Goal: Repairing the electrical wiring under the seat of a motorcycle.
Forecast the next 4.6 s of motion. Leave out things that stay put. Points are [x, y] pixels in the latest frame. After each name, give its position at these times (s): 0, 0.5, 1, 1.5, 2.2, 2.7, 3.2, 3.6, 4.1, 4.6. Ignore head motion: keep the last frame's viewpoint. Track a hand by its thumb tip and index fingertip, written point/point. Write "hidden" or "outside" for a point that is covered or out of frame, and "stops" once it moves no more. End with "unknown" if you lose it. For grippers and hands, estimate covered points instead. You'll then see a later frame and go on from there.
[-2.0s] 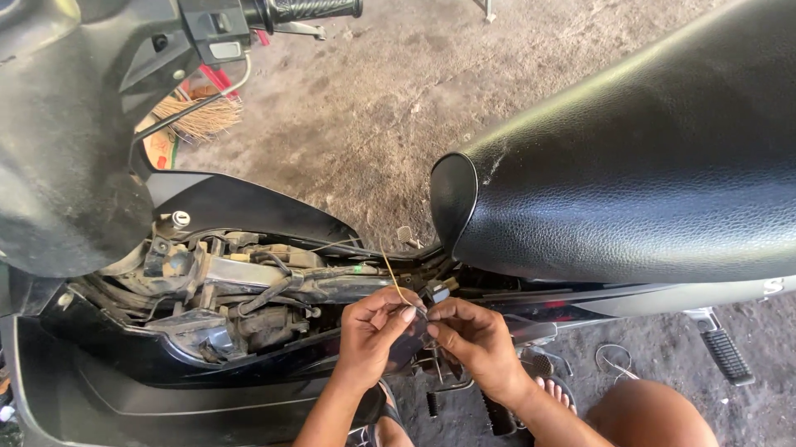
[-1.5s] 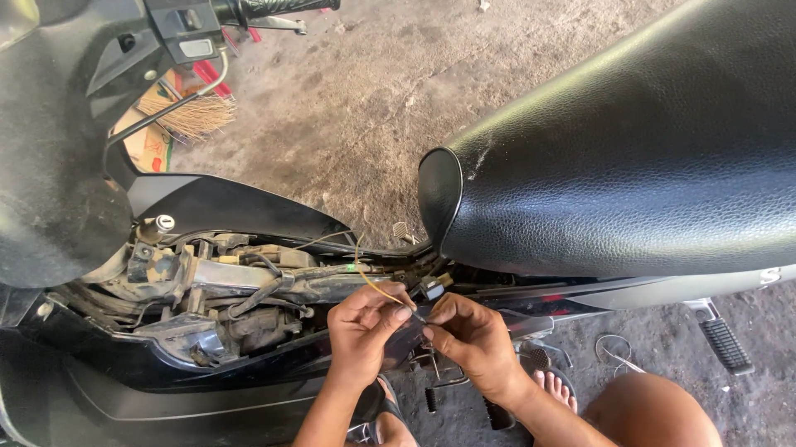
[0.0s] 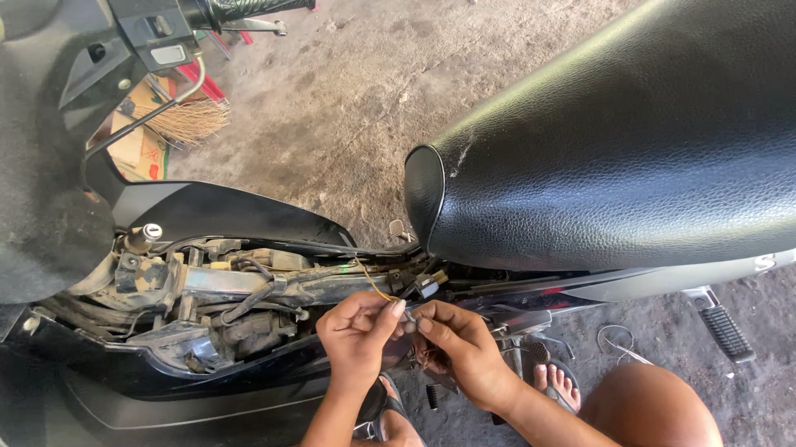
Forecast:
yellow electrical wire: [383, 294] [389, 290] [393, 294] [399, 287] [402, 287] [401, 288] [405, 286] [412, 285] stops
left hand: [396, 306]/[394, 306] [400, 307]/[400, 297] [403, 311]/[403, 296] [410, 311]/[414, 302] [412, 309]/[414, 299] [414, 311]/[413, 306] [415, 311]/[413, 307] [410, 310]/[415, 307] [417, 310]/[417, 304] [420, 308]/[421, 307]
right hand: [425, 322]/[411, 327] [428, 318]/[417, 317] [426, 322]/[428, 320] [429, 319]/[434, 322] [428, 317]/[438, 321] [427, 321]/[429, 318] [436, 311]/[426, 319] [435, 309]/[427, 317] stops

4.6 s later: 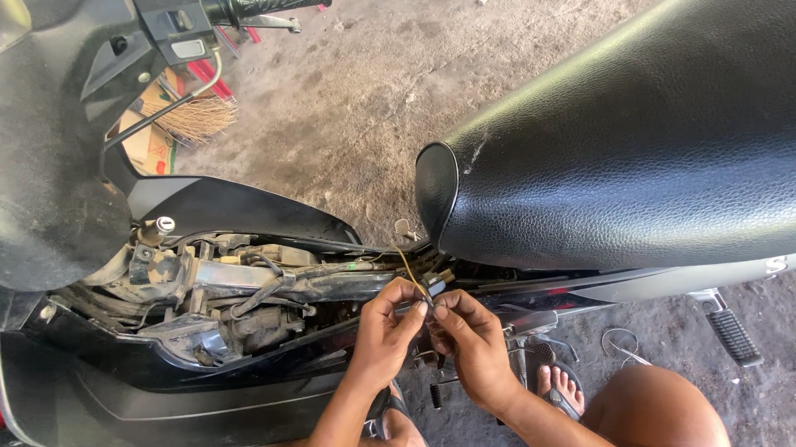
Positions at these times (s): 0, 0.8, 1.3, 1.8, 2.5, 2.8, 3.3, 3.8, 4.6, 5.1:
yellow electrical wire: [417, 284] [414, 287] [413, 290] [420, 293] [396, 282] [393, 279] [374, 282] [405, 290] [400, 289] [395, 292]
left hand: [424, 306]/[425, 305] [424, 309]/[430, 294] [421, 311]/[428, 301] [424, 317]/[430, 311] [418, 316]/[416, 292] [409, 321]/[415, 308] [402, 335]/[416, 321] [406, 324]/[398, 300] [410, 312]/[414, 304] [406, 312]/[403, 312]
right hand: [440, 310]/[437, 314] [445, 307]/[444, 319] [442, 308]/[442, 320] [440, 320]/[436, 328] [424, 322]/[433, 325] [423, 321]/[428, 315] [430, 318]/[426, 319] [435, 311]/[436, 313] [426, 314]/[430, 302] [423, 314]/[415, 316]

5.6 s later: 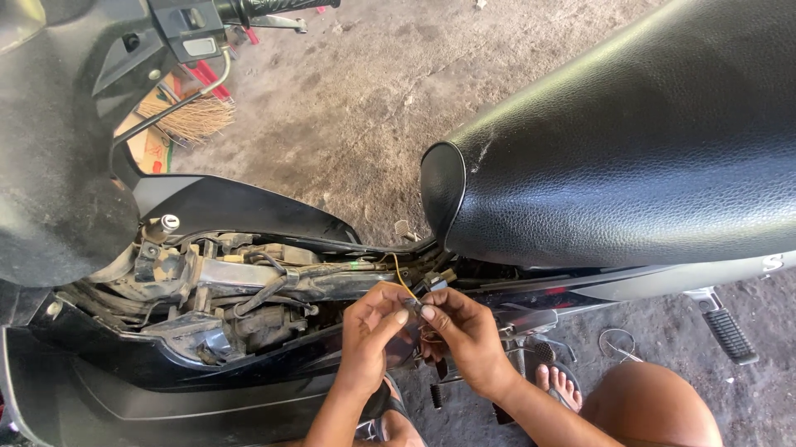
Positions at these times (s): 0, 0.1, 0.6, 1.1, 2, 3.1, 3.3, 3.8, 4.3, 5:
yellow electrical wire: [404, 286] [404, 285] [396, 292] [398, 288] [402, 290] [433, 257] [429, 254] [421, 261] [416, 260] [428, 272]
left hand: [407, 310]/[407, 303] [409, 310]/[412, 300] [414, 310]/[412, 308] [414, 306]/[406, 307] [421, 310]/[420, 315] [439, 337]/[436, 341] [422, 320]/[422, 326] [403, 292]/[411, 306] [431, 301]/[429, 289] [428, 303]/[426, 297]
right hand: [428, 309]/[422, 314] [429, 309]/[423, 313] [425, 313]/[427, 311] [429, 303]/[426, 311] [422, 294]/[420, 295] [449, 241]/[441, 250] [438, 249]/[433, 253] [431, 258]/[425, 264] [428, 259]/[427, 264] [438, 294]/[432, 285]

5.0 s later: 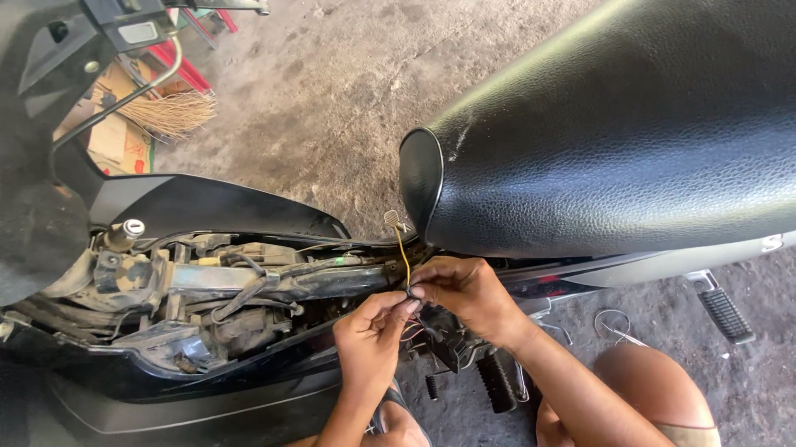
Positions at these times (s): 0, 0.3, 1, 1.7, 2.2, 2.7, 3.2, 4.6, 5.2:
yellow electrical wire: [408, 271] [408, 271] [401, 271] [401, 271] [403, 272] [394, 269] [390, 271] stops
left hand: [409, 303]/[407, 296] [411, 305]/[404, 295] [408, 306]/[402, 305] [402, 305]/[399, 295] [406, 306]/[400, 301] [399, 300]/[400, 293] [392, 296]/[393, 287] stops
right hand: [419, 294]/[412, 284] [419, 296]/[413, 287] [415, 296]/[415, 284] [413, 299]/[414, 281] [421, 282]/[420, 268] [412, 308]/[409, 295] [406, 308]/[408, 292] [406, 298]/[406, 295] [412, 291]/[408, 290]

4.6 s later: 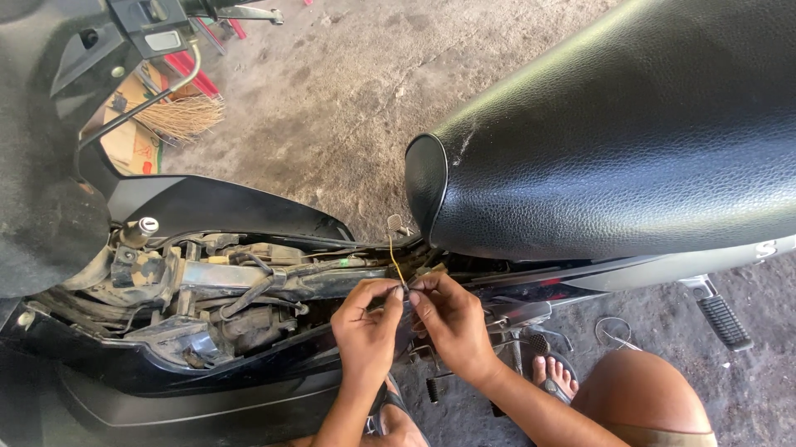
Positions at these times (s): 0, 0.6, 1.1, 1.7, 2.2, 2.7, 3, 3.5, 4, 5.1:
yellow electrical wire: [398, 269] [395, 272] [395, 280] [391, 264] [398, 272] [403, 271] [400, 269] [406, 259] stops
left hand: [400, 293]/[401, 283] [402, 290]/[403, 289] [401, 279]/[410, 279] [404, 291]/[405, 282] [401, 293]/[403, 288] [399, 291]/[402, 284] [407, 293]/[398, 283] [400, 288]/[381, 266] [401, 287]/[399, 275] [410, 297]/[407, 290]
right hand: [414, 296]/[414, 293] [420, 290]/[416, 289] [418, 300]/[416, 299] [414, 306]/[420, 294] [423, 285]/[418, 289] [419, 292]/[418, 296] [421, 290]/[420, 288] [410, 274]/[404, 271] stops

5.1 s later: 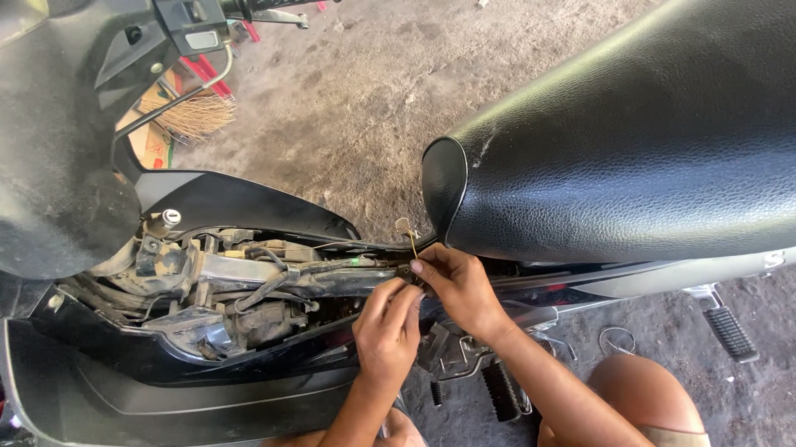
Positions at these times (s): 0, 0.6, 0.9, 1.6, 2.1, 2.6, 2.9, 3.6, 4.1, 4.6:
yellow electrical wire: [415, 252] [426, 247] [426, 248] [431, 248] [426, 251] [424, 248] [427, 249] [420, 248] [423, 250] [433, 242]
left hand: [418, 293]/[416, 285] [401, 288]/[399, 286] [397, 292]/[397, 294] [411, 312]/[411, 311] [410, 291]/[402, 283] [417, 304]/[407, 282] [427, 305]/[410, 278] [420, 290]/[409, 285] [404, 281]/[402, 282] [371, 277]/[377, 278]
right hand: [415, 267]/[416, 269] [425, 257]/[424, 265] [426, 257]/[425, 267] [432, 251]/[428, 264] [429, 259]/[422, 266] [421, 260]/[423, 263] [425, 257]/[428, 262] [425, 257]/[424, 264] [420, 263]/[413, 269] [436, 250]/[429, 267]

